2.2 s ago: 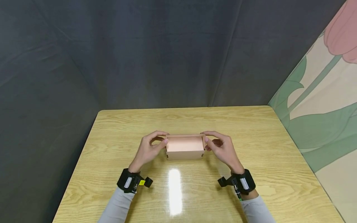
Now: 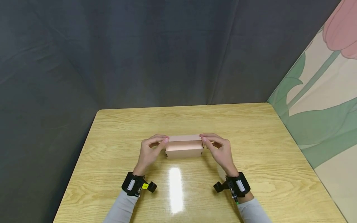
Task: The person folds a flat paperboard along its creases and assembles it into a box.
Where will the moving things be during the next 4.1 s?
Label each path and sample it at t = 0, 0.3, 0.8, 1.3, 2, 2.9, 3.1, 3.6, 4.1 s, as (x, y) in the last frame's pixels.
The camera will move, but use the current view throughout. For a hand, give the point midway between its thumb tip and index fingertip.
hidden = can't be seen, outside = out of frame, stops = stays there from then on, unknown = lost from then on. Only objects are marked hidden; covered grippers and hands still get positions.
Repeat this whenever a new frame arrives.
left hand: (172, 140) (172, 140) (172, 139) (171, 140) (171, 142) (171, 142) (171, 141) (171, 143) (171, 149)
right hand: (206, 139) (205, 138) (206, 136) (205, 138) (204, 139) (205, 139) (204, 138) (203, 143) (201, 148)

